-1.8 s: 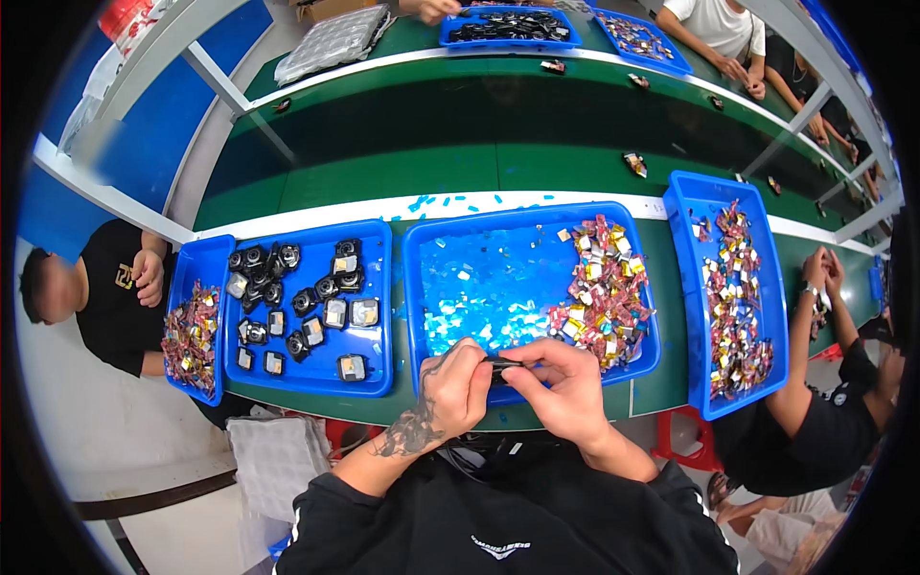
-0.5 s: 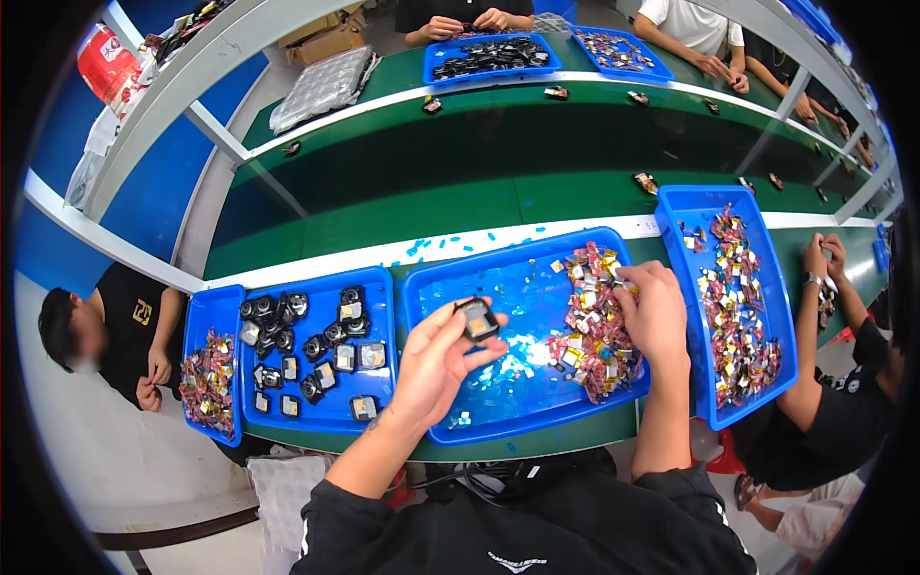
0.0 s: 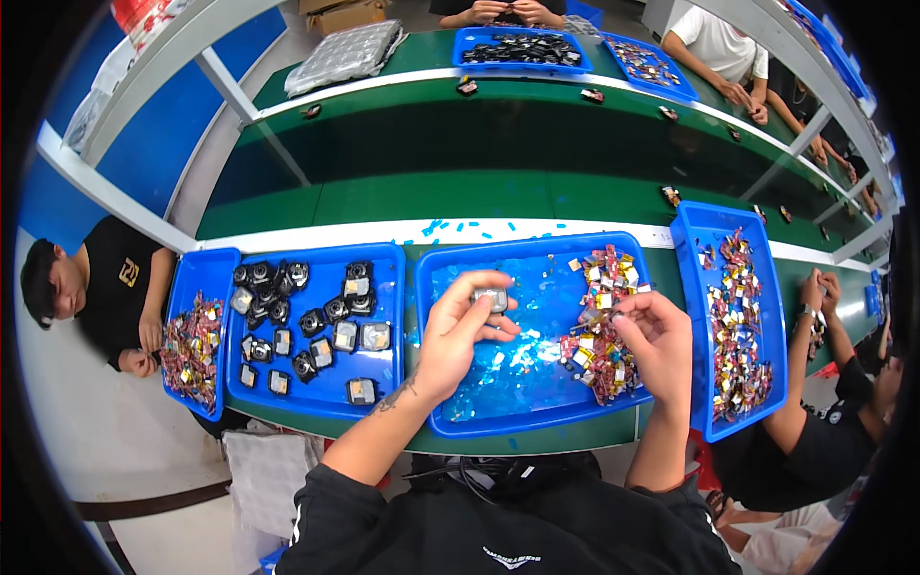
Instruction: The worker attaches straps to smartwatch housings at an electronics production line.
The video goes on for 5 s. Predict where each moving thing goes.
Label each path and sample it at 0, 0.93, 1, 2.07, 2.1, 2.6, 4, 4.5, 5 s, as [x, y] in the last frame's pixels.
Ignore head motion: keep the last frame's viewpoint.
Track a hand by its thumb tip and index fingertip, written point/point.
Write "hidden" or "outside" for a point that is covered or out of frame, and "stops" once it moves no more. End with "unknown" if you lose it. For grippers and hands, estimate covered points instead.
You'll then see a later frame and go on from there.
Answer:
black smartwatch housing: [490, 299] [504, 320] [504, 320] [513, 316] [506, 322] [508, 345] [528, 322] [534, 327] [521, 312]
red circuit board with battery: [618, 315] [537, 346] [536, 346] [557, 353] [557, 352] [544, 354] [526, 356] [532, 359] [537, 334]
left hand: [489, 299]/[505, 284] [534, 357]/[533, 347] [534, 357]/[533, 347] [523, 341]/[531, 330] [516, 334]/[523, 320] [520, 344]/[531, 321] [523, 344]/[536, 310] [521, 344]/[537, 315] [511, 324]/[523, 294]
right hand: [613, 321]/[618, 309] [550, 343]/[555, 339] [550, 343]/[555, 339] [560, 359]/[562, 351] [569, 357]/[572, 348] [540, 380]/[546, 364] [538, 337]/[539, 329] [537, 342]/[558, 342] [562, 337]/[571, 312]

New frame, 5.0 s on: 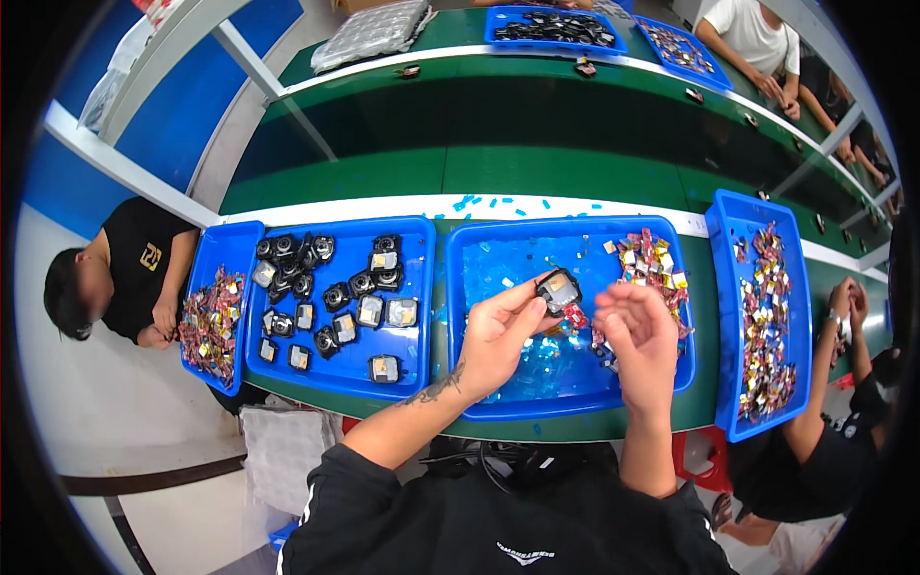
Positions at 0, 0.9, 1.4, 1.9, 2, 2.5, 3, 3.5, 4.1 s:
black smartwatch housing: [558, 290] [545, 317] [551, 310] [542, 308] [536, 308] [585, 162] [586, 173] stops
black smartwatch housing: [384, 262] [384, 262] [384, 262] [384, 262] [384, 262] [389, 259] [511, 287] [520, 281] [534, 303]
red circuit board with battery: [572, 315] [567, 329] [565, 316] [551, 311] [545, 309] [582, 156] [591, 168] stops
red circuit board with battery: hidden hidden hidden hidden hidden hidden hidden [663, 258] [571, 324]
left hand: [544, 304]/[557, 274] [564, 345]/[566, 335] [562, 339]/[569, 290] [559, 328]/[555, 281] [546, 322]/[541, 270] [392, 268]/[388, 257] [501, 274]/[502, 254] [530, 277]/[530, 255] [566, 329]/[567, 323]
right hand: [596, 320]/[606, 295] [590, 337]/[596, 329] [580, 329]/[605, 299] [569, 323]/[583, 286] [573, 310]/[583, 269] [594, 167]/[607, 147] [524, 284]/[523, 283] [665, 262]/[667, 262] [567, 300]/[578, 295]

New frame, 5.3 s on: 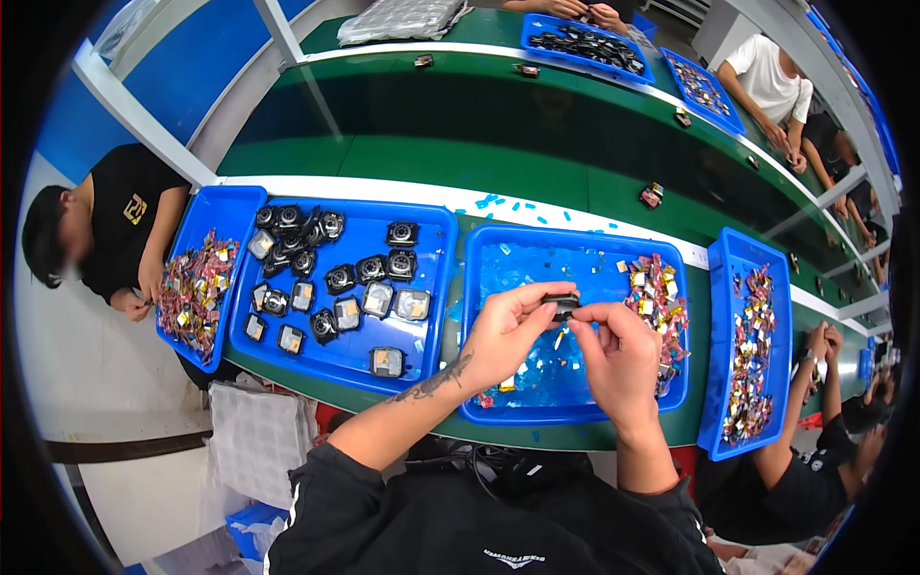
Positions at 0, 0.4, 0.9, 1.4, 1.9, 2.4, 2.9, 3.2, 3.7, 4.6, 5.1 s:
black smartwatch housing: [561, 305] [573, 307] [577, 311] [580, 317] [573, 303] [570, 330] [563, 326] [569, 318] [569, 317] [591, 198] [591, 198]
black smartwatch housing: [413, 305] [413, 305] [413, 305] [413, 305] [413, 305] [413, 305] [413, 305] [413, 305] [413, 305] [449, 299] [455, 296]
red circuit board with battery: [562, 329] [561, 339] [569, 345] [573, 348] [569, 342] [580, 359] [573, 330] [574, 321] [566, 317] [583, 196] [583, 196]
left hand: [557, 308]/[573, 286] [562, 329]/[579, 289] [560, 336]/[581, 291] [556, 330]/[574, 293] [551, 318]/[575, 303] [560, 359]/[577, 340] [561, 348]/[569, 331] [560, 349]/[572, 311] [562, 336]/[565, 286] [455, 296]/[455, 282] [466, 293]/[464, 273]
right hand: [578, 324]/[586, 317] [578, 326]/[583, 319] [580, 334]/[584, 326] [584, 331]/[607, 318] [579, 359]/[593, 337] [592, 355]/[592, 351] [580, 347]/[594, 330] [578, 337]/[602, 318] [572, 336]/[591, 303] [571, 230]/[572, 227] [499, 385]/[498, 373]

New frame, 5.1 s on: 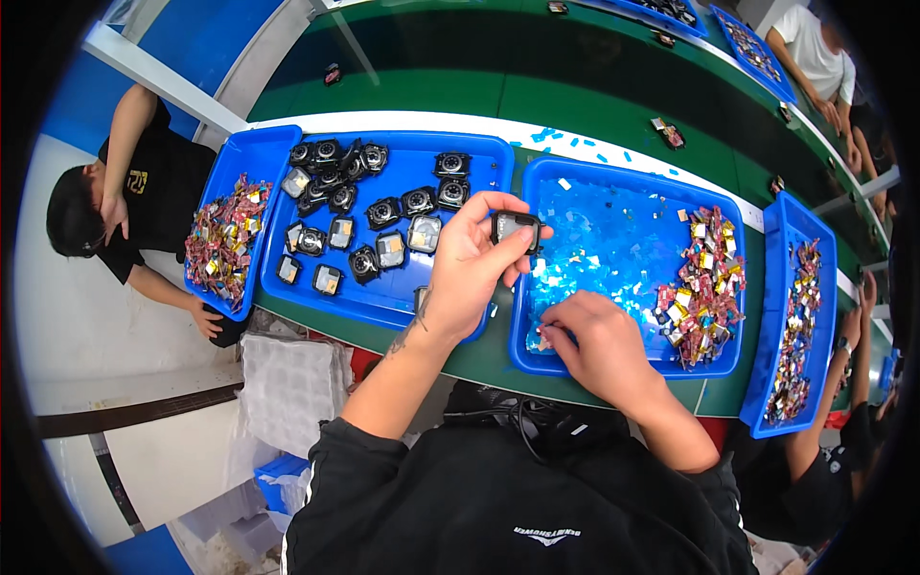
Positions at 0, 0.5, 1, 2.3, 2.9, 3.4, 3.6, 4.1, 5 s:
black smartwatch housing: [515, 231] [556, 248] [607, 269] [620, 290] [613, 293] [610, 294] [609, 294] [609, 289] [656, 265]
red circuit board with battery: [545, 338] [618, 311] [642, 302] [655, 322] [659, 319] [644, 321] [638, 323] [637, 323] [654, 302]
left hand: [528, 228]/[525, 206] [590, 323]/[593, 279] [629, 312]/[627, 300] [625, 334]/[626, 323] [627, 338]/[623, 323] [623, 342]/[618, 331] [623, 341]/[617, 329] [622, 334]/[625, 323] [638, 281]/[639, 249]
right hand: [554, 333]/[554, 320] [625, 310]/[624, 293] [645, 301]/[653, 292] [646, 319]/[656, 317] [648, 317]/[651, 296] [639, 316]/[642, 307] [643, 319]/[650, 316] [642, 321]/[636, 300] [658, 283]/[668, 275]

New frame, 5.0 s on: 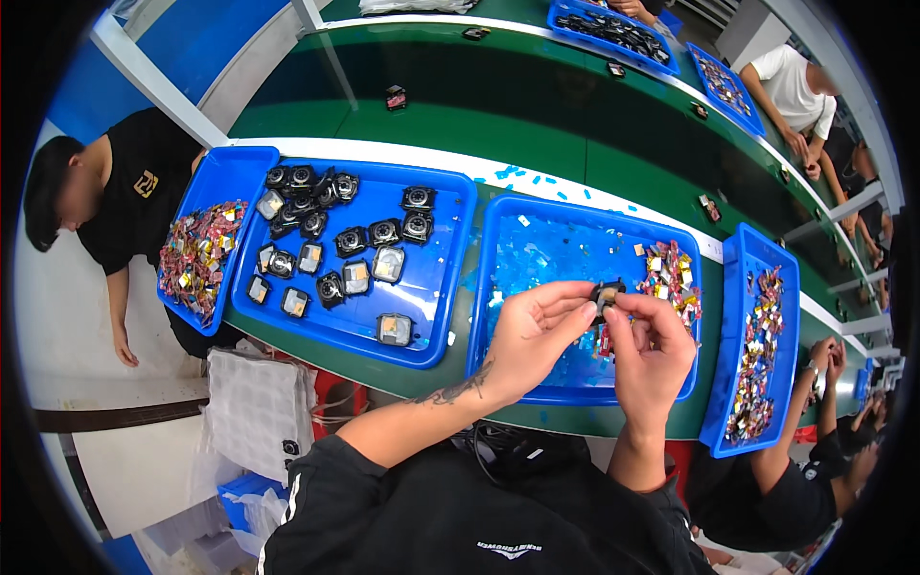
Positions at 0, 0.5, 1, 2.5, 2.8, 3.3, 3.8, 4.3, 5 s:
black smartwatch housing: [607, 296] [599, 302] [597, 310] [578, 308] [576, 313] [579, 316] [577, 319] [573, 321] [626, 166]
red circuit board with battery: [601, 331] [591, 339] [591, 354] [581, 343] [584, 344] [586, 344] [580, 343] [577, 340] [621, 158]
left hand: [588, 311]/[591, 281] [580, 323]/[590, 290] [577, 322]/[588, 296] [566, 338]/[582, 306] [566, 340]/[573, 297] [569, 334]/[566, 296] [566, 326]/[573, 299] [560, 325]/[567, 304] outside
right hand: [609, 312]/[619, 305] [597, 320]/[603, 312] [598, 317]/[623, 312] [585, 332]/[611, 314] [584, 334]/[610, 309] [582, 337]/[612, 293] [589, 339]/[620, 290] [585, 340]/[610, 288] [624, 163]/[634, 155]

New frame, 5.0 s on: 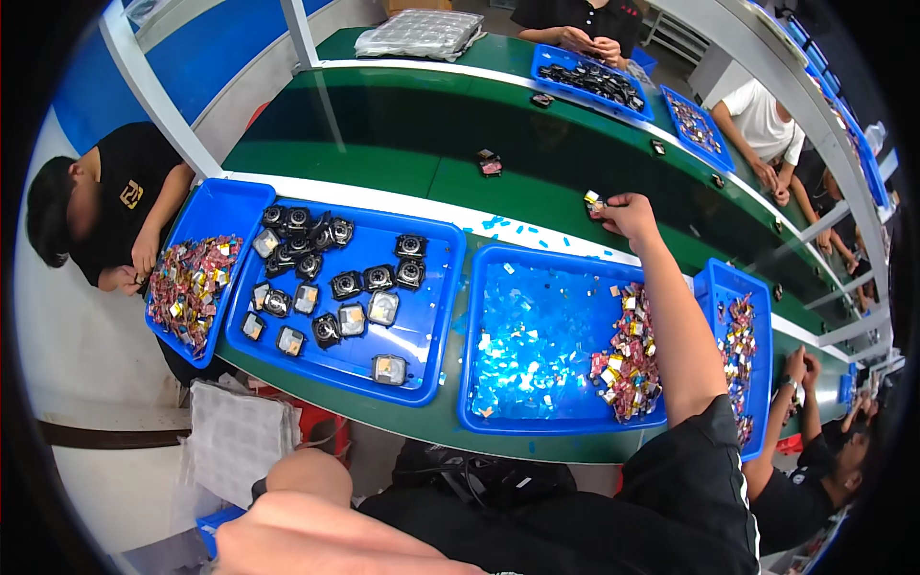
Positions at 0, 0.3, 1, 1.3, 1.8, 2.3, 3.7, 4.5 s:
black smartwatch housing: [597, 210] [606, 212] [660, 223] stops
black smartwatch housing: [410, 273] [410, 273] [429, 305] [497, 329] [495, 323] [506, 314] [538, 350] [558, 340]
red circuit board with battery: [592, 203] [602, 205] [660, 218] stops
red circuit board with battery: hidden hidden hidden hidden [636, 332] [643, 338] [570, 375] [567, 364]
right hand: [595, 208]/[604, 200] [577, 196]/[584, 183] [460, 303]/[456, 298] [644, 327]/[651, 319] [646, 337]/[651, 333] [649, 344]/[653, 338] [575, 362]/[572, 339] [570, 358]/[574, 347]

